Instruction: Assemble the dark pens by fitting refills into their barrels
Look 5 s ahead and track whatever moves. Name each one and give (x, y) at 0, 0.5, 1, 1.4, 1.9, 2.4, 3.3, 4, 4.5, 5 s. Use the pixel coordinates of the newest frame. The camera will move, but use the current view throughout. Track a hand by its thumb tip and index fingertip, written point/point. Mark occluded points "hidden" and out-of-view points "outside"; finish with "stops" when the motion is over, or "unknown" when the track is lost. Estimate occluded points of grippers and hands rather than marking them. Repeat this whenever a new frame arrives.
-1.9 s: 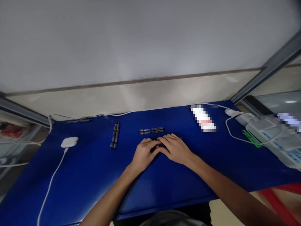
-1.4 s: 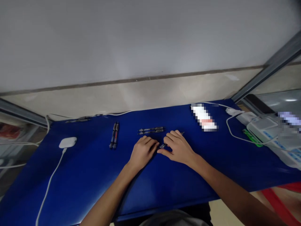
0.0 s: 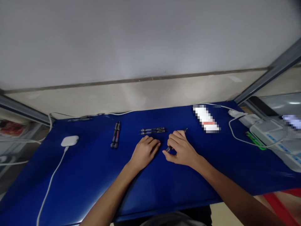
dark gel pen: (176, 141) (175, 142) (175, 142) (175, 140) (175, 140) (173, 140) (165, 143) (114, 131) stops
left hand: (159, 145)/(160, 146) (159, 145)/(160, 145) (159, 145)/(160, 145) (159, 145)/(160, 145) (159, 145)/(160, 145) (163, 148)/(160, 155) (161, 148)/(160, 150) (123, 129)/(119, 133) (121, 130)/(116, 130) (121, 132)/(115, 129)
right hand: (163, 150)/(171, 151) (162, 153)/(171, 152) (162, 153)/(169, 152) (163, 149)/(168, 151) (163, 148)/(168, 149) (160, 152)/(158, 142) (165, 145)/(158, 141) (165, 143)/(159, 134) (166, 141)/(160, 133) (167, 139)/(161, 132)

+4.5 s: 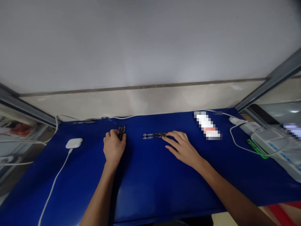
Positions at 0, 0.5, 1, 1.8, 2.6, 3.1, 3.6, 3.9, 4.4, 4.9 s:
dark gel pen: (154, 137) (154, 137) (155, 143) (158, 145) (160, 148) (160, 147) (159, 145) (159, 145) (152, 144) (148, 142)
dark pen grip section: hidden hidden hidden hidden hidden hidden hidden hidden (171, 142) (176, 139)
left hand: (124, 134)/(119, 133) (124, 135)/(118, 132) (126, 132)/(120, 127) (157, 147)/(156, 144) (161, 148)/(158, 151) (159, 147)/(159, 146) (160, 147)/(159, 146) (159, 147)/(159, 145) (156, 145)/(157, 145) (152, 141)/(150, 145)
right hand: (168, 146)/(162, 138) (168, 145)/(163, 137) (168, 145)/(162, 139) (166, 147)/(162, 143) (167, 150)/(162, 148) (164, 149)/(165, 144) (167, 146)/(162, 136) (166, 146)/(163, 135) (168, 143)/(164, 135) (174, 139)/(170, 131)

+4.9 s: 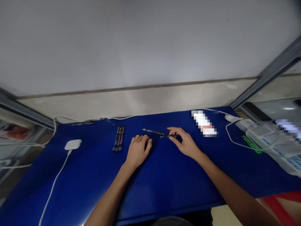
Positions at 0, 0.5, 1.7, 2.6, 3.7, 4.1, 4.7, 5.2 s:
dark pen grip section: (173, 136) (178, 132) (179, 131) (179, 131) (179, 131) (178, 132) (174, 136) (172, 137)
left hand: (151, 140)/(149, 144) (150, 139)/(148, 143) (153, 142)/(152, 145) (153, 143)/(152, 145) (156, 144)/(154, 146) (154, 142)/(153, 144) stops
right hand: (172, 137)/(168, 129) (175, 132)/(175, 131) (168, 138)/(169, 142) (168, 139)/(168, 140) (165, 142)/(166, 145) (173, 133)/(172, 131) (172, 136)/(169, 134) (171, 138)/(168, 136)

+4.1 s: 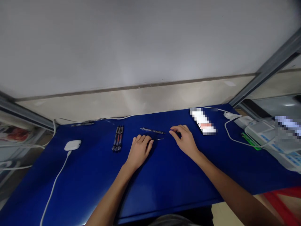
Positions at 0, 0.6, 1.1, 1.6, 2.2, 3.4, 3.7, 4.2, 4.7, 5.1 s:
dark gel pen: (148, 141) (147, 140) (147, 140) (147, 140) (155, 141) (158, 144) (159, 143) (158, 143) (160, 143) (155, 145)
dark pen grip section: (176, 130) (171, 134) (169, 135) (169, 135) (163, 140) hidden hidden hidden hidden hidden
left hand: (152, 141)/(151, 143) (150, 139)/(149, 142) (151, 140)/(150, 142) (151, 140)/(150, 142) (156, 143)/(155, 143) (157, 144)/(157, 145) (158, 145)/(158, 142) (158, 145)/(160, 141) (159, 145)/(161, 143) (157, 139)/(156, 141)
right hand: (171, 131)/(171, 129) (170, 135)/(167, 133) (169, 136)/(167, 135) (169, 137)/(167, 135) (165, 141)/(162, 139) (163, 144)/(163, 146) (163, 145)/(165, 149) (164, 144)/(164, 145) (165, 143)/(168, 149) (163, 147)/(152, 144)

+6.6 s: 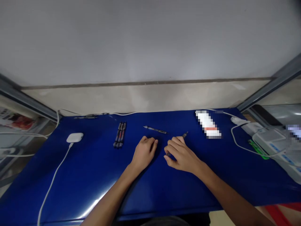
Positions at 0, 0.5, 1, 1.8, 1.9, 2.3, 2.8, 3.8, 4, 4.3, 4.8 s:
dark gel pen: (177, 143) (176, 144) (175, 146) (173, 148) (174, 148) (174, 148) (173, 149) (171, 147) (170, 145) (163, 144) (162, 149)
right hand: (166, 155)/(168, 156) (165, 156)/(167, 156) (165, 157)/(168, 158) (164, 162)/(167, 161) (164, 161)/(167, 161) (164, 162)/(167, 162) (164, 162)/(167, 162) (162, 158)/(156, 142) (162, 155)/(157, 141) (174, 140)/(166, 137) (167, 148)/(160, 146)

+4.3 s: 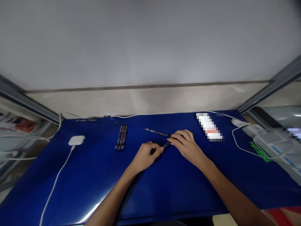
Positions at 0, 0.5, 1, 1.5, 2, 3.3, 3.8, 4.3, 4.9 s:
dark gel pen: (165, 146) (164, 151) (108, 128) (117, 136) (117, 133) (120, 138) stops
dark gel pen: (157, 132) (157, 132) (157, 132) (157, 132) (157, 132) (162, 143) stops
left hand: (163, 147)/(162, 156) (166, 151)/(161, 162) (109, 131)/(109, 129) (118, 134)/(116, 135) (125, 131)/(116, 130) (160, 145)/(161, 140) (161, 147)/(161, 145) stops
right hand: (175, 142)/(167, 139) (168, 150)/(162, 148) (170, 147)/(164, 141) (170, 146)/(165, 138) (169, 145)/(163, 137) (171, 143)/(165, 141) (168, 147)/(163, 146) (169, 147)/(165, 145) (170, 143)/(168, 136)

